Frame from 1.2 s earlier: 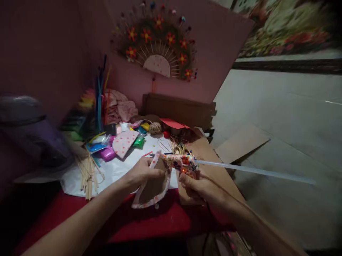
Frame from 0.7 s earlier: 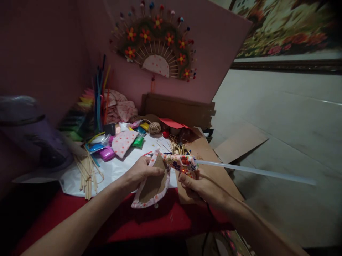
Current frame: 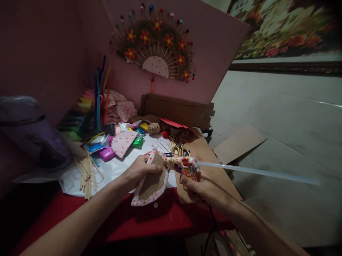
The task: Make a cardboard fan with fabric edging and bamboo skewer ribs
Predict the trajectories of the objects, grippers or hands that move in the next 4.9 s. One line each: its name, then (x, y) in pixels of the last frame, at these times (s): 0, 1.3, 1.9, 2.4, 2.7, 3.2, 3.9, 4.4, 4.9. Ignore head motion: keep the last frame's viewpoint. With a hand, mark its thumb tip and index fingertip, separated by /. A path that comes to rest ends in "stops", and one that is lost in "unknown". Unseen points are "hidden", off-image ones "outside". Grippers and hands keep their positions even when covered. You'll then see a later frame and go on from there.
cardboard semicircle with pink fabric edging: (151, 181) (152, 180) (151, 182) (151, 179) (151, 178) (153, 176) (153, 173) (155, 168) (152, 172)
floral hot glue gun: (186, 166) (186, 168) (186, 168) (205, 156) (202, 157) (202, 160) stops
left hand: (163, 169)/(162, 168) (164, 168)/(163, 168) (163, 170)/(164, 167) (162, 166)/(161, 165) (162, 166)/(161, 165) (163, 168)/(163, 167) (164, 165)/(162, 163) (163, 166)/(163, 165) (162, 165)/(160, 162)
right hand: (180, 176)/(190, 191) (181, 177)/(189, 191) (183, 176)/(183, 187) (201, 160)/(201, 161) (201, 162)/(201, 155) (172, 163)/(172, 170) (169, 164)/(171, 171) (169, 167)/(170, 169) (172, 161)/(172, 168)

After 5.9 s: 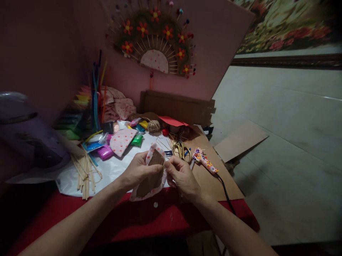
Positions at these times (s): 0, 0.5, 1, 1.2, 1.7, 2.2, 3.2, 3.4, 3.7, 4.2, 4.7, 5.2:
cardboard semicircle with pink fabric edging: (151, 175) (150, 176) (151, 176) (152, 176) (150, 180) (150, 179) (149, 188) (149, 188) (149, 187) (149, 189) stops
left hand: (163, 166)/(159, 164) (162, 164)/(160, 161) (161, 164)/(163, 162) (162, 165)/(163, 163) (162, 164)/(160, 165) (161, 159)/(160, 163) (163, 166)/(162, 172) (162, 164)/(162, 173) (162, 163)/(161, 173) (164, 166)/(164, 176) (164, 168)/(162, 177) (166, 170)/(160, 179)
right hand: (165, 162)/(169, 170) (169, 157)/(167, 166) (166, 160)/(170, 165) (167, 162)/(170, 166) (165, 161)/(169, 167) (170, 157)/(167, 165) (162, 160)/(165, 167) (163, 163)/(163, 169) (168, 155)/(164, 161) (163, 158)/(163, 163) (165, 162)/(163, 163) (165, 161)/(166, 167)

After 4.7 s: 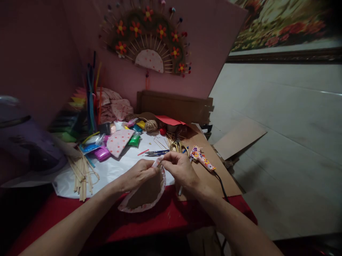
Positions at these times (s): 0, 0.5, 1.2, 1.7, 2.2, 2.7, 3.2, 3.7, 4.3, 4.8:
cardboard semicircle with pink fabric edging: (145, 189) (145, 191) (146, 193) (145, 191) (145, 188) (146, 192) (146, 195) (145, 192) (152, 185) (150, 179)
left hand: (160, 167)/(158, 176) (162, 169)/(156, 178) (161, 170)/(156, 178) (161, 168)/(159, 176) (160, 165)/(159, 173) (160, 170)/(162, 177) (160, 171)/(161, 179) (159, 169)/(160, 176) (159, 166)/(159, 173) (157, 159)/(157, 165)
right hand: (161, 161)/(159, 162) (161, 160)/(162, 166) (161, 168)/(157, 164) (166, 171)/(155, 165) (169, 160)/(162, 155) (161, 162)/(164, 168) (159, 163)/(164, 170) (159, 160)/(162, 168) (169, 151)/(167, 163) (164, 157)/(166, 168)

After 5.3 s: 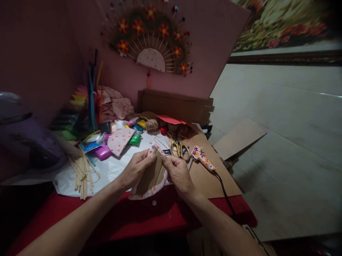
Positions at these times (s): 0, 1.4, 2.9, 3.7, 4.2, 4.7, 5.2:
cardboard semicircle with pink fabric edging: (150, 176) (153, 174) (144, 160) (154, 168) (150, 168) (152, 173) (151, 178)
left hand: (158, 156)/(157, 162) (159, 155)/(157, 162) (140, 143)/(142, 146) (160, 165)/(161, 155) (158, 160)/(157, 149) (161, 163)/(160, 154) (161, 158)/(158, 159)
right hand: (161, 158)/(167, 169) (163, 160)/(163, 163) (160, 156)/(155, 169) (170, 164)/(171, 166) (162, 157)/(158, 154) (165, 157)/(162, 159) (165, 153)/(161, 157)

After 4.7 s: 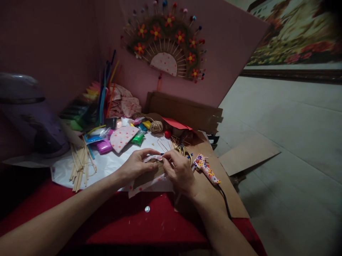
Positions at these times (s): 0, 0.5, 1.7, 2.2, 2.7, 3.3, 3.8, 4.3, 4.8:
cardboard semicircle with pink fabric edging: (149, 174) (147, 179) (145, 183) (145, 184) (143, 185) stops
left hand: (160, 165)/(161, 155) (160, 160)/(157, 160) (158, 162)/(153, 164) (158, 161)/(155, 165) (158, 165)/(157, 165) (160, 167)/(157, 167) (158, 165)/(155, 166) (160, 165)/(158, 162) (160, 164)/(157, 165)
right hand: (165, 159)/(162, 161) (166, 155)/(161, 159) (162, 162)/(159, 164) (162, 163)/(162, 166) (160, 166)/(157, 164) (161, 164)/(160, 168) (161, 167)/(160, 169) (163, 162)/(161, 165) (163, 166)/(162, 168)

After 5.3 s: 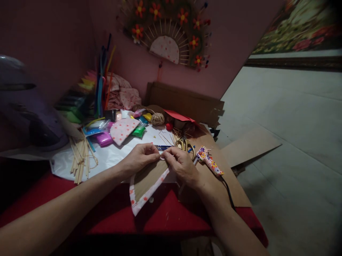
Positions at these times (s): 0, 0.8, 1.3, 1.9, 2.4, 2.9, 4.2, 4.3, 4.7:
floral hot glue gun: (208, 159) (208, 159) (208, 159) (207, 158) (227, 147) (176, 161) stops
right hand: (165, 154)/(162, 159) (164, 159)/(163, 162) (174, 144)/(169, 152) (206, 167)/(206, 158) (221, 158)/(214, 155) (174, 167)/(176, 178) (170, 164)/(176, 178) stops

